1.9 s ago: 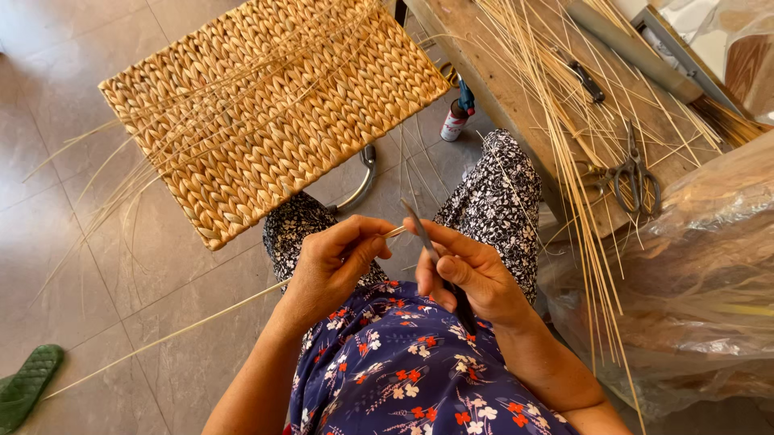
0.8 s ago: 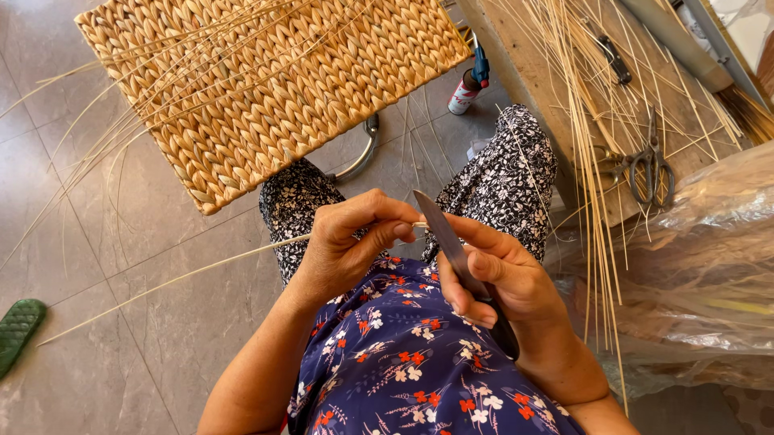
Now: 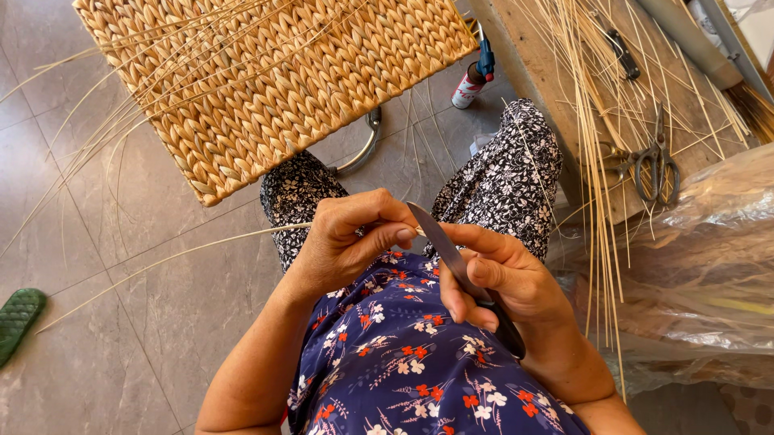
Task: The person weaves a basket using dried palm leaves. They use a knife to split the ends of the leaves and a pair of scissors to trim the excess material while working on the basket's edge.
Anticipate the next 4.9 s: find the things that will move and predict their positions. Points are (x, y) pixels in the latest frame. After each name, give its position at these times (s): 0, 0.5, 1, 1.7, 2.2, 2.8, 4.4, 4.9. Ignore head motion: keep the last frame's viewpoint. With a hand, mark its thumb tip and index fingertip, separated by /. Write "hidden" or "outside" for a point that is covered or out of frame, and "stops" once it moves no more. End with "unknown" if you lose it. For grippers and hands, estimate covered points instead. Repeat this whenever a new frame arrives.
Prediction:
knife with dark handle: (467, 278) (462, 277) (465, 280) (452, 273) (448, 270) (468, 255) (391, 262) (441, 224)
long thin pale plant strip: (224, 240) (222, 238) (224, 239) (230, 262) (227, 249) (251, 282) (401, 149) (515, 83)
left hand: (412, 231)/(409, 229) (409, 229)/(407, 221) (413, 232)/(410, 224) (415, 215)/(409, 205) (412, 215)/(412, 203) (400, 211)/(417, 196) outside (434, 137)/(429, 142)
right hand: (477, 258)/(434, 230) (472, 262)/(429, 230) (479, 261)/(430, 233) (469, 254)/(432, 207) (462, 252)/(433, 207) (490, 228)/(452, 181) (366, 219)/(340, 206) (433, 167)/(408, 151)

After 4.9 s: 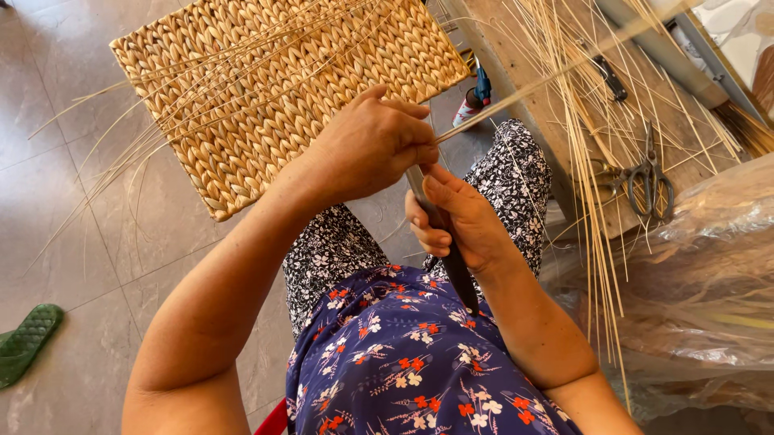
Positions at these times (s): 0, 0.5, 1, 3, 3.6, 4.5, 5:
knife with dark handle: (441, 232) (396, 246) (440, 223) (445, 229) (409, 229) (405, 238) (427, 224)
long thin pale plant strip: (508, 100) (463, 117) (500, 79) (521, 87) (483, 77) (433, 64) (394, 94)
left hand: (433, 149)/(429, 155) (496, 56)/(486, 42) (446, 125)/(451, 130) (452, 149)/(441, 134) unknown
right hand: (434, 178)/(411, 163) (377, 212)/(351, 203) (430, 171)/(402, 163) (438, 164)/(419, 165) (391, 189)/(379, 184) (384, 199)/(374, 196) (408, 176)/(398, 175)

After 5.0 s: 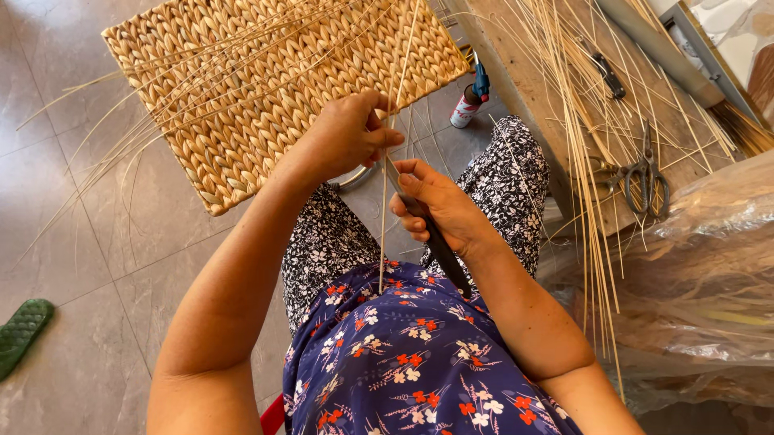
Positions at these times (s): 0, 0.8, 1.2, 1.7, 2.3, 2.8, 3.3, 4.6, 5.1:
knife with dark handle: (424, 222) (394, 267) (421, 245) (420, 200) (612, 136) (749, 106) (658, 162) (553, 197) (506, 199)
long thin pale plant strip: (391, 91) (393, 46) (342, 80) (362, 214) (336, 171) (298, 154) (268, 188) (272, 252) (236, 358)
thin pale split plant strip: hidden hidden (364, 59) (394, 193) (579, 149) (731, 86) (629, 156) (636, 232) (636, 232)
left hand: (399, 136)/(389, 120) outside/(400, 21) (357, 88)/(353, 101) (363, 237)/(369, 237) (328, 220)/(335, 200) (295, 208)/(305, 191) (276, 216)/(281, 194) (350, 228)/(361, 221) (436, 226)/(437, 212)
right hand: (406, 174)/(395, 173) (368, 238)/(362, 238) (403, 208)/(389, 215) (407, 172)/(393, 177) (593, 112)/(569, 107) (732, 80)/(720, 73) (644, 162)/(641, 160) (510, 196)/(509, 191) (464, 198)/(455, 199)

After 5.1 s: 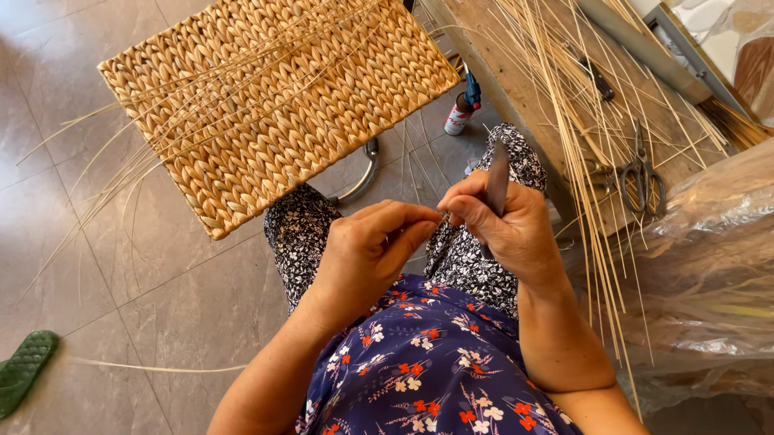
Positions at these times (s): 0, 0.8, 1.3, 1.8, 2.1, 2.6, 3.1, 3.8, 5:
knife with dark handle: (496, 199) (455, 255) (445, 251) (435, 241) (428, 229) (424, 227) (468, 228) (444, 261) (440, 262)
long thin pale plant strip: (242, 367) (257, 359) (257, 361) (272, 346) (225, 419) (407, 213) (436, 216) (281, 337) (281, 339)
left hand: (429, 229)/(430, 215) (411, 222)/(407, 208) (407, 221)/(404, 206) (400, 220)/(397, 208) (402, 217)/(397, 212) (407, 216)/(403, 211) (428, 227)/(429, 216) (412, 220)/(409, 208) (412, 219)/(406, 209)
right hand: (455, 201)/(447, 203) (467, 231)/(431, 190) (448, 245)/(422, 198) (432, 249)/(422, 206) (420, 238)/(416, 198) (419, 232)/(417, 198) (478, 200)/(457, 167) (454, 239)/(428, 198) (450, 241)/(424, 201)

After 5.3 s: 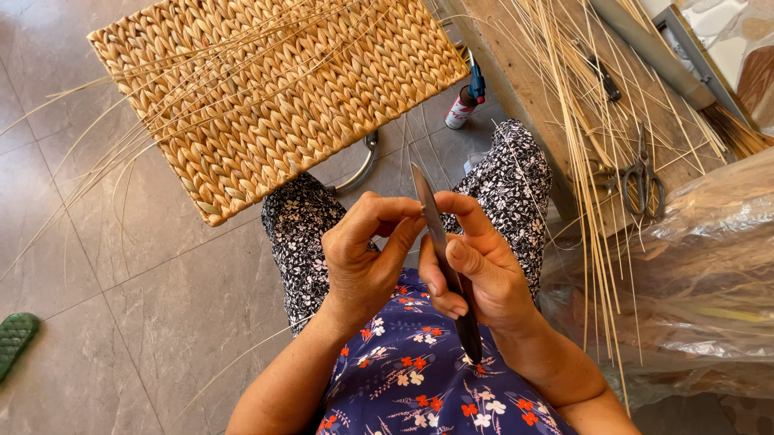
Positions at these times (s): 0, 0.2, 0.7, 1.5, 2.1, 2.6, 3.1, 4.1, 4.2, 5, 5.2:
knife with dark handle: (447, 261) (447, 261) (442, 256) (447, 254) (452, 249) (442, 251) (431, 250) (437, 249) (438, 247) (429, 247) (442, 236)
long thin pale plant strip: (281, 332) (281, 332) (281, 330) (278, 335) (278, 346) (277, 334) (277, 333) (414, 201) (413, 199) stops
left hand: (421, 216)/(416, 207) (423, 216)/(415, 208) (418, 212)/(412, 204) (418, 216)/(419, 200) (419, 213)/(419, 194) (415, 210)/(415, 195) (407, 206)/(404, 194) (404, 216)/(411, 201) (406, 218)/(409, 203) (397, 219)/(397, 217) (393, 223)/(401, 208)
right hand: (461, 240)/(434, 199) (460, 240)/(434, 198) (453, 235)/(429, 195) (458, 226)/(427, 194) (464, 222)/(437, 186) (456, 222)/(423, 188) (443, 221)/(417, 187) (443, 217)/(419, 189) (446, 216)/(421, 187) (430, 213)/(411, 198) (447, 204)/(427, 187)

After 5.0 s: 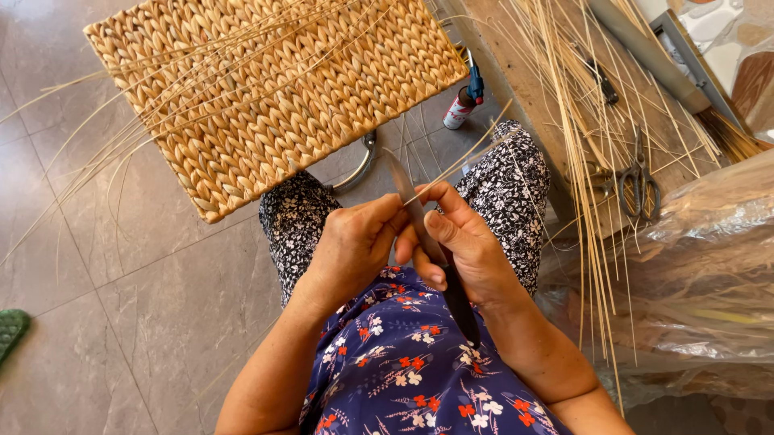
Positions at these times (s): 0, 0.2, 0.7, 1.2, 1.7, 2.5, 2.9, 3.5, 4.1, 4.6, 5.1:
knife with dark handle: (432, 247) (445, 236) (444, 233) (439, 235) (430, 239) (427, 237) (427, 238) (440, 233) (430, 233) stops
long thin pale plant strip: (411, 199) (411, 198) (410, 199) (412, 193) (412, 192) (416, 188) (419, 183) (435, 169) (434, 158) (438, 149) (445, 142)
left hand: (400, 217)/(399, 215) (396, 222)/(404, 207) (388, 220)/(403, 211) (391, 215)/(402, 209) (398, 212)/(399, 209) (396, 213)/(401, 207) (395, 209)/(398, 206) stops
right hand: (434, 212)/(414, 196) (451, 203)/(430, 186) (449, 198)/(431, 182) (442, 197)/(425, 187) (430, 196)/(415, 193) (428, 195)/(413, 193) (424, 196)/(410, 192) (435, 191)/(421, 185) (428, 189)/(412, 187) stops

